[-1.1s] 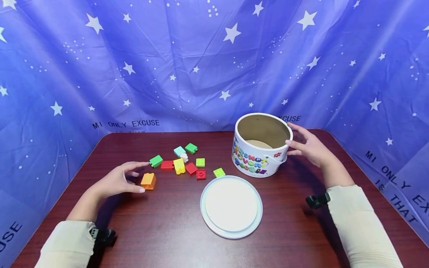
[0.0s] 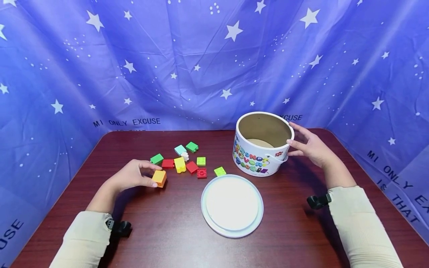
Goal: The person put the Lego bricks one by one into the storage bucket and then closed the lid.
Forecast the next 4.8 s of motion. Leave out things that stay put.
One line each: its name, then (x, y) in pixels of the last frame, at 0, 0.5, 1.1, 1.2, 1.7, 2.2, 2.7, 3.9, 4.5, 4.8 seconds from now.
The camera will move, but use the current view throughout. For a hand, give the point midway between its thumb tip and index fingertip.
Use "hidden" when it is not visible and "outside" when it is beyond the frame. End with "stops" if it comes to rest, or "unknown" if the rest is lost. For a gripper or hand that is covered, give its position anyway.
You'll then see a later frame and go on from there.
orange toy brick: (160, 178) (172, 172) (187, 163) (189, 162) (200, 159) (210, 153) (224, 143) (247, 124) hidden hidden
left hand: (161, 178) (174, 172) (190, 165) (192, 164) (203, 160) (213, 155) (228, 143) (250, 121) (244, 121) (240, 124)

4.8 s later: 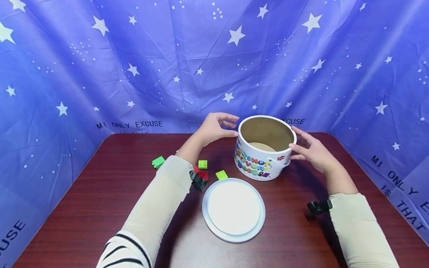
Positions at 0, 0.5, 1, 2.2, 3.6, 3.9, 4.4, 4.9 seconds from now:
left hand: (242, 127) (235, 134) (227, 142) (201, 154) (184, 166) (183, 167) (184, 167) (187, 163)

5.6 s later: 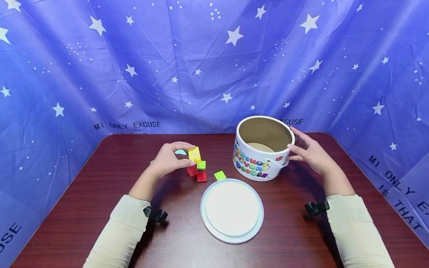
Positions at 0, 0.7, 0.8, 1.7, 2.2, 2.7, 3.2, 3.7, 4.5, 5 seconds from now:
yellow toy brick: (194, 155) (212, 148) (215, 147) (241, 132) (251, 128) (251, 145) stops
left hand: (197, 156) (215, 149) (218, 148) (245, 131) (254, 127) (252, 124) (246, 128) (236, 132) (219, 139) (203, 144)

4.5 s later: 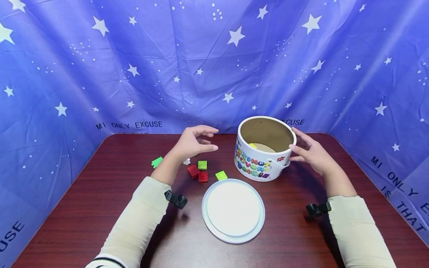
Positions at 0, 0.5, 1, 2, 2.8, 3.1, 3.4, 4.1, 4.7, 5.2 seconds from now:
green toy brick: (157, 162) (157, 162) (157, 162) (157, 162) (157, 162) (158, 164) (157, 163) (164, 160) (172, 157) (180, 153)
left hand: (220, 139) (205, 144) (190, 150) (164, 158) (162, 164) (161, 165) (159, 165) (167, 161) (176, 158) (184, 156)

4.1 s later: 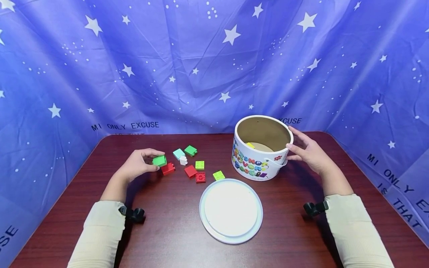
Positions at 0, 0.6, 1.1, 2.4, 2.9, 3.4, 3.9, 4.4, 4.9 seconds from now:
green toy brick: (160, 161) (168, 158) (176, 154) (213, 147) (228, 139) (240, 135) (248, 132) hidden hidden
left hand: (163, 161) (172, 159) (181, 156) (219, 148) (235, 140) (247, 135) (252, 131) (249, 129) (239, 135)

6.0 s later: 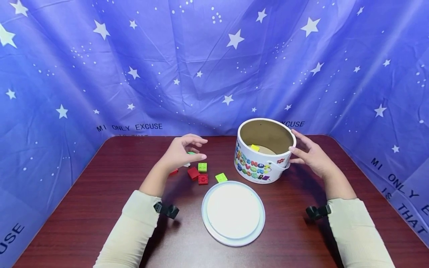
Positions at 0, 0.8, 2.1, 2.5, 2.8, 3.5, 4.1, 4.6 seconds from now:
red toy brick: (174, 171) (174, 171) (174, 171) (171, 169) (170, 168) (175, 161) (186, 156) (198, 153)
left hand: (209, 149) (182, 158) (172, 170) (173, 171) (171, 169) (176, 162) (188, 158) (200, 156)

